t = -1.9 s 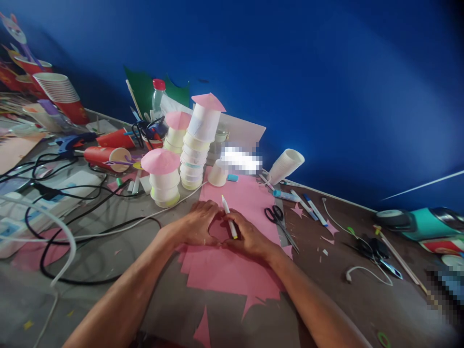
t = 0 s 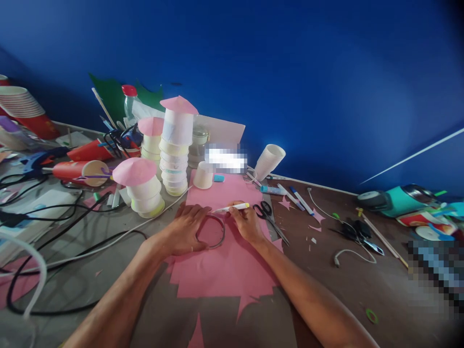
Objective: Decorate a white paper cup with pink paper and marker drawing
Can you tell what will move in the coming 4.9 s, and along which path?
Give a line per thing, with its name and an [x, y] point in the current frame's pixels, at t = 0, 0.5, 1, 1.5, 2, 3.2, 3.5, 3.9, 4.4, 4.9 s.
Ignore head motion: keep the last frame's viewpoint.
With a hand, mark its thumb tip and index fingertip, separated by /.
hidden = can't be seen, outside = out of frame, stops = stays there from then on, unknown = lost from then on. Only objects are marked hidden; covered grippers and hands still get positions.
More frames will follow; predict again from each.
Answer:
white marker with yellow end: [232, 208] [229, 209] [236, 211] [243, 223] [240, 259] [226, 271] [242, 264] [262, 261] [232, 283] [211, 273]
left hand: [207, 246]/[212, 211] [206, 246]/[212, 211] [206, 245]/[212, 212] [208, 245]/[212, 211] [207, 243]/[211, 210] [207, 243]/[212, 211] [206, 243]/[212, 211] [205, 242]/[212, 213] [207, 245]/[210, 220] [209, 248]/[217, 235]
right hand: [230, 206]/[227, 211] [227, 207]/[224, 213] [232, 209]/[232, 217] [240, 220]/[238, 225] [237, 256]/[231, 255] [223, 272]/[216, 271] [239, 263]/[232, 262] [259, 262]/[251, 259] [227, 289]/[218, 285] [216, 274]/[201, 273]

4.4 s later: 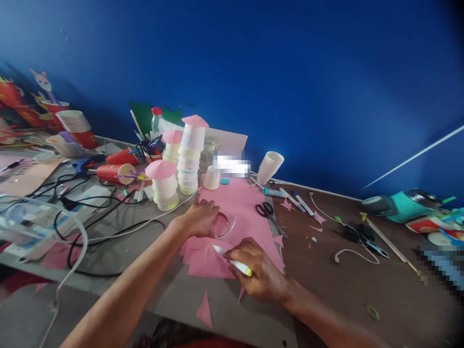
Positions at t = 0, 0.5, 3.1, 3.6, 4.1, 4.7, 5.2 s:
white marker with yellow end: [233, 260] [217, 256] [195, 211] [214, 196] [258, 195] [214, 265] [212, 265]
left hand: [214, 236]/[217, 215] [216, 239]/[222, 229] unknown
right hand: [229, 265]/[222, 261] [221, 258]/[208, 255] [196, 212]/[195, 214] [210, 196]/[216, 197] [256, 194]/[253, 195] [217, 262]/[204, 255] [212, 258]/[203, 251]

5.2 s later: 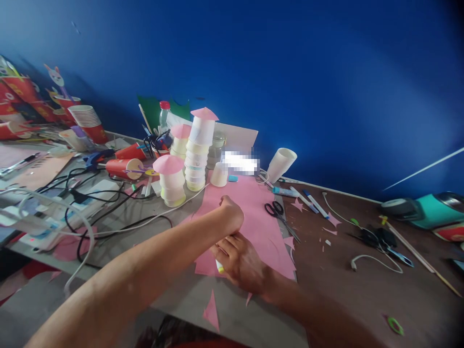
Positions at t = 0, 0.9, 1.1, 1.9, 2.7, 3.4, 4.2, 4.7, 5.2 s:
white marker with yellow end: [219, 264] [270, 232] [242, 224] [289, 221] [257, 217] [272, 216] [269, 214] [286, 208] [289, 200]
thin metal ring: hidden [226, 224] [226, 227] [284, 217] stops
pink paper sheet with curved cutouts: [248, 224] [248, 224] [248, 224] [248, 224] [232, 226] [243, 217] [248, 211] [246, 216] [245, 218]
left hand: [224, 237]/[232, 229] [221, 229]/[230, 215] [224, 218]/[230, 204] [215, 197]/[216, 199] [210, 191]/[208, 193] [214, 190]/[217, 202] [232, 211]/[229, 215] [229, 210]/[224, 207] [233, 212]/[228, 213]
right hand: [219, 256]/[210, 248] [266, 244]/[258, 229] [243, 239]/[232, 224] [291, 229]/[279, 219] [250, 234]/[250, 214] [274, 222]/[263, 211] [263, 224]/[262, 208] [281, 216]/[278, 207] [285, 209]/[280, 207]

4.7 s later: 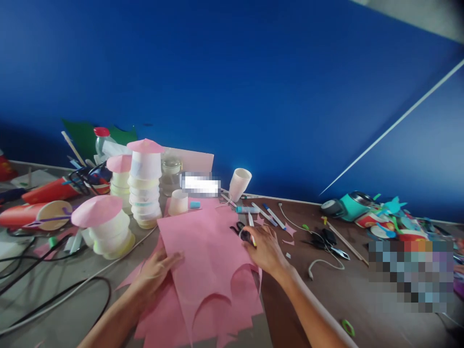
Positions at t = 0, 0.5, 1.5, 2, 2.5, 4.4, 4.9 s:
white marker with yellow end: [252, 228] [253, 220] [261, 213] [259, 224] hidden [257, 234] [257, 234]
thin metal ring: [250, 240] [249, 239] [263, 236] [257, 235] stops
pink paper sheet with curved cutouts: [205, 256] [204, 260] [205, 273] [205, 268] [206, 266] [205, 260] [202, 254]
black-handled scissors: [241, 232] [241, 232] [241, 232] [241, 232] [244, 236] [181, 284] [188, 268]
left hand: [188, 250]/[185, 245] [192, 253]/[189, 252] [193, 263]/[193, 265] [193, 259]/[193, 258] [189, 249]/[189, 250] [193, 255]/[187, 262] unknown
right hand: [246, 239]/[242, 230] [248, 232]/[244, 230] [264, 225]/[256, 222] [258, 236]/[255, 237] [248, 228]/[245, 227] [192, 309]/[181, 295] [184, 295]/[188, 253]

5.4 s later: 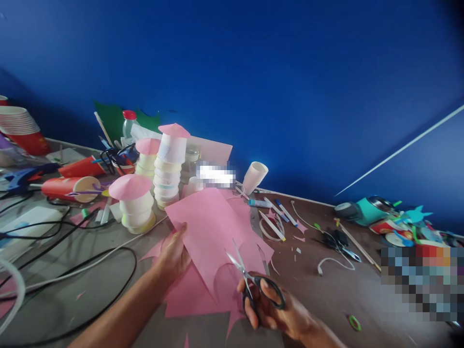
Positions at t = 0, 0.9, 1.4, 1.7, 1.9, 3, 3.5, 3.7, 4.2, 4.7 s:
pink paper sheet with curved cutouts: [215, 234] [212, 225] [209, 220] stops
black-handled scissors: [247, 276] [236, 258] [229, 270] [238, 256] [239, 253] [239, 251] [238, 254] [238, 252] stops
left hand: [190, 223]/[197, 217] [205, 231]/[207, 227] [210, 229]/[205, 230] [215, 235]/[214, 239] unknown
right hand: [261, 278]/[239, 293] [234, 261]/[230, 270] [224, 276]/[217, 273] [230, 260]/[226, 261] [232, 258]/[231, 264] [237, 250]/[233, 268] [236, 259]/[227, 269] [236, 255]/[232, 268] [239, 250]/[234, 268] [237, 250]/[235, 267]

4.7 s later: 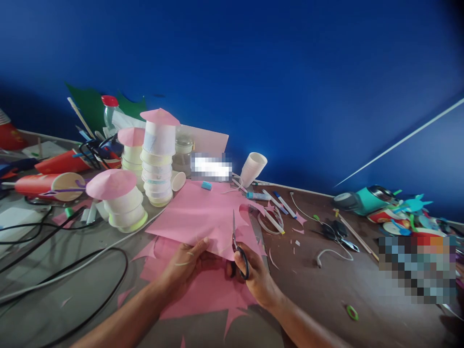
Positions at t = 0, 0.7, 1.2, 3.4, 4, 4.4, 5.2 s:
pink paper sheet with curved cutouts: [203, 217] [203, 219] [205, 217] [208, 220] [208, 220] [208, 222] [211, 226]
black-handled scissors: [236, 246] [234, 247] [235, 249] [229, 264] stops
left hand: [216, 238]/[216, 247] [213, 237]/[212, 247] [203, 232]/[206, 233] [197, 227]/[194, 225] stops
right hand: [234, 249]/[232, 265] [232, 249]/[232, 265] [233, 255]/[231, 263] [226, 269]/[220, 275] [225, 270]/[219, 276] [223, 274]/[217, 277] [227, 272]/[221, 277]

